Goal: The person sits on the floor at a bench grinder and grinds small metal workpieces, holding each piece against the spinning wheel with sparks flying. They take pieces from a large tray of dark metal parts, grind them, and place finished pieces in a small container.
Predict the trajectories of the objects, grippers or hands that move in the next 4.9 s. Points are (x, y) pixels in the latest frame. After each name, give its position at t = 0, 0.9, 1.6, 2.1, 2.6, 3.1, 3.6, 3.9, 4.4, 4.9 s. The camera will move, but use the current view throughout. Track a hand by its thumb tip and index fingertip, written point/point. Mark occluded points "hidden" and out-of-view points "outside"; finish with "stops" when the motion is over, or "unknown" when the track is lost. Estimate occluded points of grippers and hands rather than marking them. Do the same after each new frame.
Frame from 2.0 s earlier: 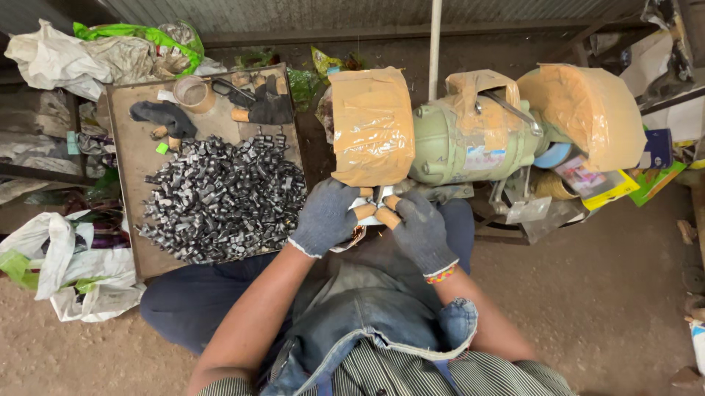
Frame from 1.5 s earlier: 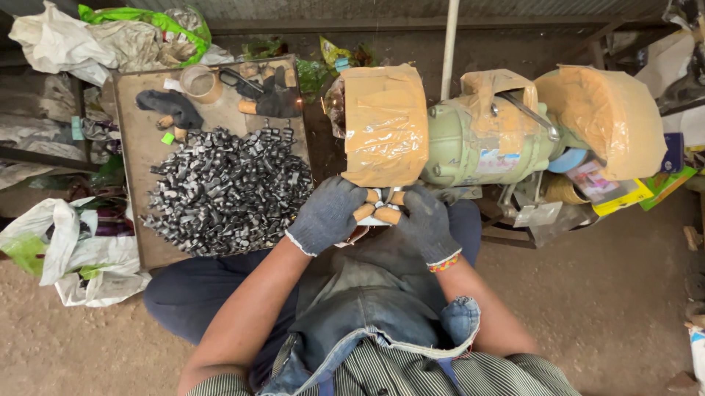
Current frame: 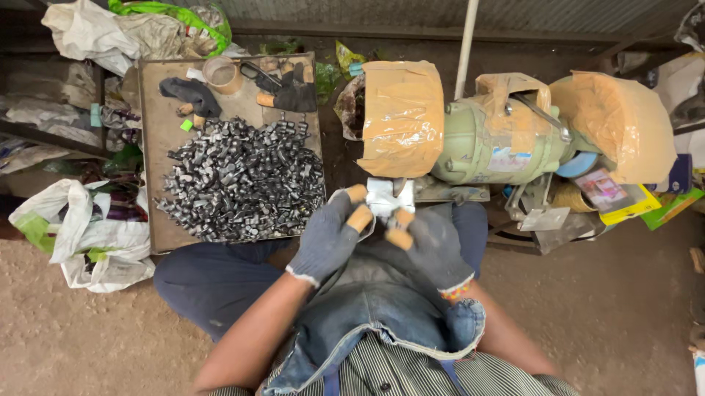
small metal workpiece: (387, 221) (393, 196) hidden hidden hidden hidden hidden hidden hidden hidden
small metal workpiece: hidden hidden hidden hidden (399, 197) (396, 197) (383, 202) hidden hidden hidden
left hand: (369, 219)/(369, 202) (375, 206)/(376, 193) (322, 224)/(326, 216) (343, 227)/(344, 199) (391, 203)/(386, 186) (379, 207)/(379, 192) (375, 215)/(365, 204) (342, 232)/(336, 221) (339, 236)/(336, 206) (392, 199)/(389, 184)
right hand: (385, 238)/(391, 225) (389, 206)/(400, 192) (388, 249)/(390, 240) (376, 250)/(374, 231) (399, 209)/(409, 203) (389, 207)/(403, 195) (387, 206)/(410, 197) (388, 244)/(399, 236) (372, 266)/(373, 230) (398, 209)/(409, 201)

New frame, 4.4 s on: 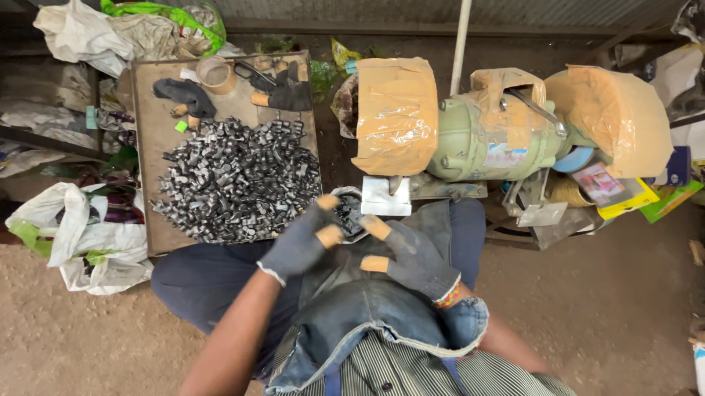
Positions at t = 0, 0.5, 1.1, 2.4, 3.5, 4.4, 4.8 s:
left hand: (336, 235)/(332, 205) (388, 198)/(384, 182) (371, 204)/(375, 191) (355, 226)/(358, 211) (381, 205)/(375, 193) (318, 225)/(320, 218) (274, 210)/(278, 203)
right hand: (369, 265)/(369, 229) (394, 207)/(405, 199) (384, 206)/(400, 193) (369, 260)/(370, 230) (388, 208)/(398, 193) (389, 249)/(389, 240) (386, 253)/(383, 240)

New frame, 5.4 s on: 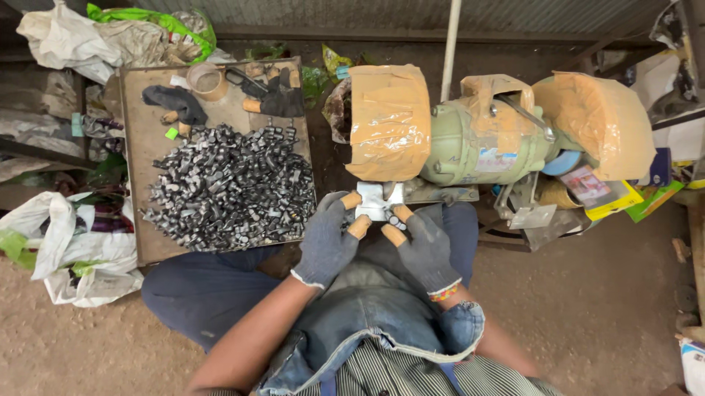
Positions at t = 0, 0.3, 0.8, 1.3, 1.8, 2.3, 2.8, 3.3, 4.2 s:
small metal workpiece: (394, 220) (390, 213) (387, 200) (386, 201) (377, 207) hidden hidden hidden hidden
left hand: (366, 219)/(357, 197) (379, 216)/(373, 191) (383, 208)/(380, 192) (374, 210)/(372, 199) (368, 224)/(364, 210) (269, 235)/(275, 223) (297, 211)/(297, 199) (381, 208)/(375, 187) (360, 208)/(364, 197)
right hand: (385, 231)/(395, 209) (393, 224)/(399, 207) (390, 213)/(400, 203) (383, 211)/(393, 198) (381, 213)/(398, 204) (387, 255)/(389, 243) (374, 263)/(376, 238) (393, 218)/(399, 206) (377, 211)/(389, 202)

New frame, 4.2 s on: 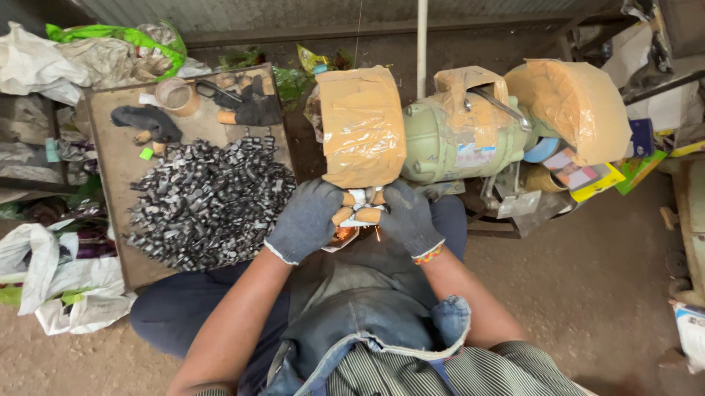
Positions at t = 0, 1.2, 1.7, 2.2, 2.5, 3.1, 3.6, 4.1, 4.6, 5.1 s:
small metal workpiece: hidden (366, 235) (371, 203) (366, 203) (360, 203) hidden hidden hidden hidden hidden
left hand: (343, 215)/(346, 202) (355, 242)/(354, 222) (364, 213)/(358, 201) (350, 212)/(351, 201) (349, 217)/(339, 207) (224, 236)/(218, 222) (346, 266)/(363, 238) (366, 214)/(358, 198) (355, 212)/(350, 201) (359, 241)/(348, 235)
right hand: (362, 215)/(373, 205) (369, 245)/(372, 229) (374, 218)/(373, 213) (364, 213)/(375, 198) (361, 208)/(379, 196) (376, 257)/(377, 245) (361, 256)/(363, 236) (372, 215)/(381, 205) (365, 212)/(374, 199) (370, 237)/(384, 221)

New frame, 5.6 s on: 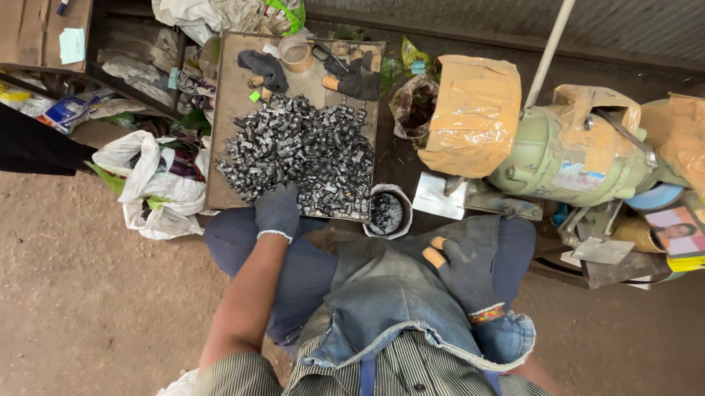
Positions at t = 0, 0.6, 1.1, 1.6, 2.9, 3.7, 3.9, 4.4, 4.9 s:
small metal workpiece: hidden hidden hidden hidden hidden (433, 222) (447, 205) (447, 199) (441, 198)
left hand: (291, 197)/(290, 189) (428, 253)/(442, 230) (442, 203)/(441, 182) (440, 207)/(435, 194) (278, 174)/(270, 158) (422, 222)/(425, 188) (433, 210)/(432, 180) (433, 203)/(426, 194) (424, 202)/(425, 188)
right hand: (436, 264)/(430, 252) (440, 229)/(430, 210) (450, 211)/(462, 202) (446, 213)/(457, 201) (432, 249)/(432, 240) (434, 237)/(447, 220) (445, 216)/(460, 208) (441, 208)/(458, 199) (446, 199)/(460, 194)

